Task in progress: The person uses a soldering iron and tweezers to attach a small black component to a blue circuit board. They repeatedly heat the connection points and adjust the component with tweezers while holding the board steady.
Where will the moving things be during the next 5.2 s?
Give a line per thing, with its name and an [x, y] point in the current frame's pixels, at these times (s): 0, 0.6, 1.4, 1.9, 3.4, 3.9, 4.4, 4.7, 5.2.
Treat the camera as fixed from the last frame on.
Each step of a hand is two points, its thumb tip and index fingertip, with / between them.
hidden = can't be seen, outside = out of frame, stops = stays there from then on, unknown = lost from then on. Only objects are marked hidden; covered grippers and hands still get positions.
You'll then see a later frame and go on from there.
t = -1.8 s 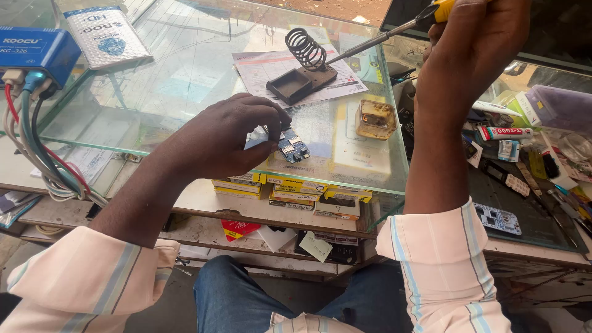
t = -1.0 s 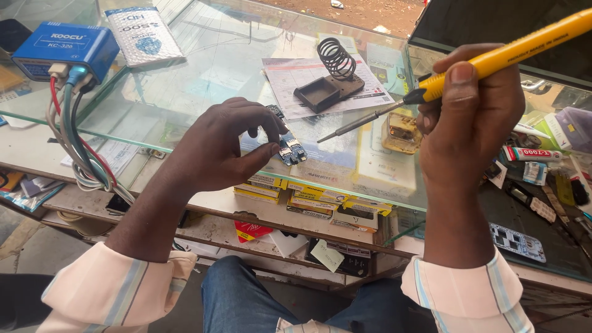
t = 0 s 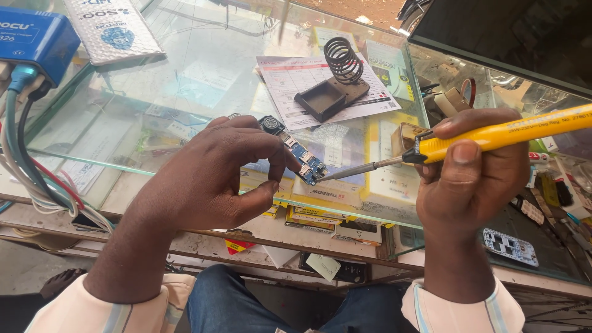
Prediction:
yellow soldering iron: [442, 148] [438, 146] [437, 143] [435, 141] stops
left hand: [271, 183]/[290, 171] [274, 185]/[291, 173] [270, 186]/[282, 180] [274, 187]/[275, 183] stops
right hand: [469, 144]/[446, 134] [459, 139]/[437, 128] [461, 138]/[439, 128] [454, 134]/[436, 127] [457, 127]/[441, 126] stops

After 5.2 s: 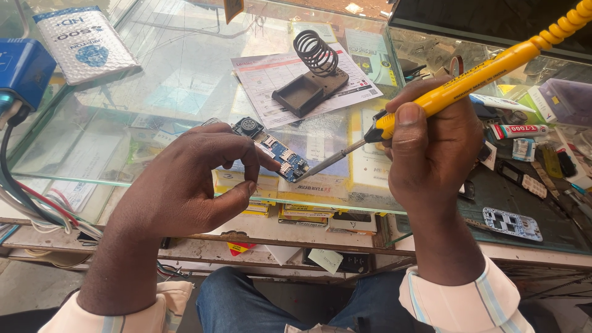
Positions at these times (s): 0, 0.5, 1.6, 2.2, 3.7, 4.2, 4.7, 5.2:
yellow soldering iron: [396, 122] [423, 112] [434, 88] [452, 66] [439, 62] [443, 71] [452, 65] [466, 65]
blue circuit board: [274, 149] [276, 153] [277, 165] [278, 155] [272, 154] stops
coil of solder wire: [211, 122] [211, 122] [211, 122] [211, 122] [211, 122] [212, 148] [197, 118] [311, 141]
left hand: [251, 187]/[248, 181] [250, 181]/[252, 176] [278, 175]/[274, 171] [271, 169]/[271, 164] [206, 127]/[207, 110] [208, 135]/[208, 130] [164, 95]/[168, 89] [304, 107]/[309, 106]
right hand: [409, 108]/[401, 107] [447, 103]/[423, 107] [466, 72]/[439, 79] [472, 44]/[447, 62] [460, 48]/[448, 54] [470, 59]/[446, 62] [478, 57]/[457, 59] [495, 49]/[473, 56]

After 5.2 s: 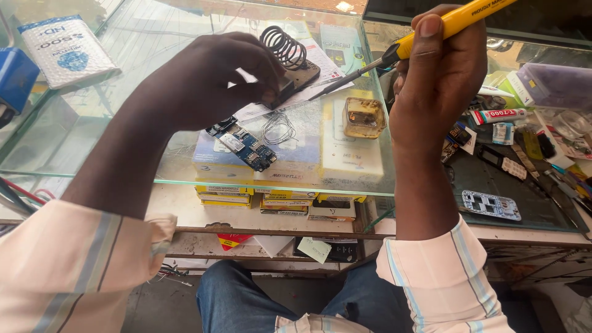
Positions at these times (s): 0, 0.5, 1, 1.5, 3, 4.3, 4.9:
yellow soldering iron: [411, 44] [365, 63] [356, 64] [354, 65] [382, 43] [354, 84] [344, 90]
blue circuit board: [240, 142] [240, 142] [240, 142] [240, 142] [240, 142] [250, 152] [245, 153]
left hand: [269, 95]/[273, 94] [235, 112]/[230, 104] [231, 113]/[226, 107] [232, 116]/[225, 108] [229, 127]/[227, 119] [248, 170]/[245, 166] [247, 169]/[244, 166]
right hand: [431, 27]/[418, 36] [373, 44]/[370, 50] [362, 47]/[362, 50] [357, 46]/[359, 52] [393, 19]/[379, 42] [361, 67]/[360, 77] [349, 72]/[351, 84]

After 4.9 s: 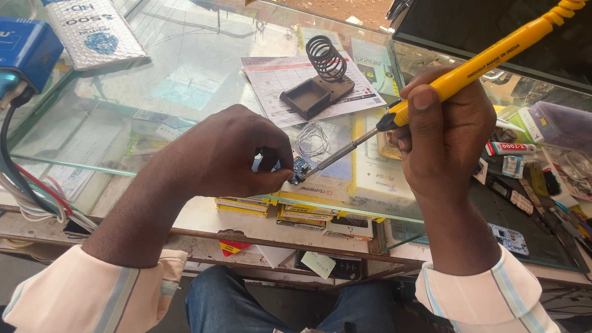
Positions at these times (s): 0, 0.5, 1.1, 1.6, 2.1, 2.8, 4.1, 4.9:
yellow soldering iron: [409, 110] [444, 96] [444, 91] [474, 111] [482, 130] [463, 132] [452, 132] [444, 131]
blue circuit board: [285, 161] [298, 164] [296, 159] [312, 164] [322, 167] [319, 170] stops
left hand: [284, 178]/[281, 173] [292, 174]/[292, 173] [265, 157]/[262, 153] [322, 169]/[314, 169] [329, 175]/[325, 175] [328, 179]/[318, 179] [326, 180]/[323, 175] [327, 179]/[322, 175]
right hand: [425, 95]/[413, 105] [467, 80]/[445, 94] [470, 72]/[448, 89] [504, 97]/[480, 101] [513, 119]/[493, 114] [494, 122]/[483, 108] [474, 119]/[452, 120] [468, 120]/[444, 120]

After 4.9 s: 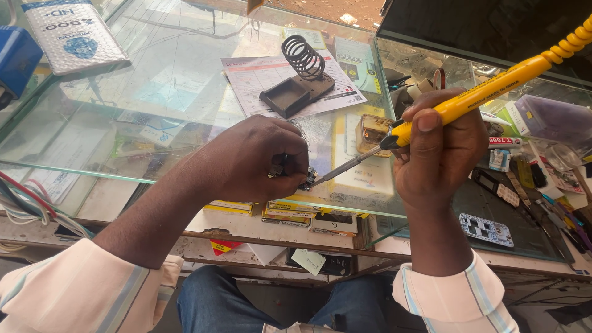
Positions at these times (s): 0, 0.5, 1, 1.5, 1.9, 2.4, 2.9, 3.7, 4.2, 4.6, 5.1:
yellow soldering iron: [410, 131] [410, 132] [410, 133] [411, 134] [410, 135] [413, 135] [411, 135] [410, 135] [415, 135] [417, 134] [427, 134]
right hand: [430, 120]/[412, 120] [428, 121]/[412, 122] [429, 124]/[416, 121] [430, 125]/[416, 122] [431, 127]/[414, 123] [434, 125]/[416, 122] [431, 126]/[416, 122] [431, 127]/[414, 123] [437, 125]/[420, 121] [439, 124]/[422, 120] [453, 124]/[432, 119]

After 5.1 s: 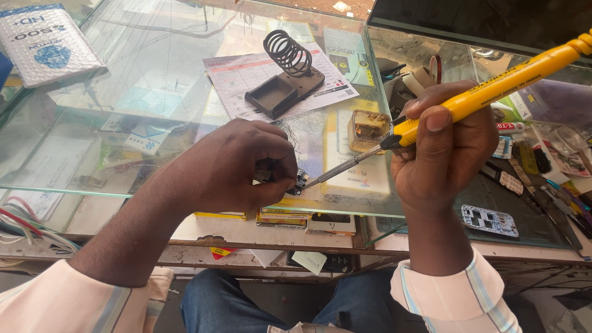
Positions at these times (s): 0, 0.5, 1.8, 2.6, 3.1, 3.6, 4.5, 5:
yellow soldering iron: [415, 130] [434, 124] [443, 113] [438, 116] [458, 9] [358, 27] [232, 48] hidden
blue circuit board: [277, 175] [279, 175] [276, 180] [277, 180] [271, 175] [267, 177] [266, 172] [300, 276]
left hand: [286, 186]/[285, 181] [287, 187]/[285, 182] [285, 195]/[283, 190] [287, 194]/[287, 187] [259, 143]/[233, 158] [251, 135]/[230, 154] [237, 178]/[242, 141] [286, 311]/[264, 274]
right hand: [441, 118]/[421, 113] [456, 113]/[432, 110] [474, 95]/[444, 103] [468, 99]/[443, 105] outside/[467, 13] [201, 11]/outside [367, 174]/[372, 156] [317, 311]/[303, 279]

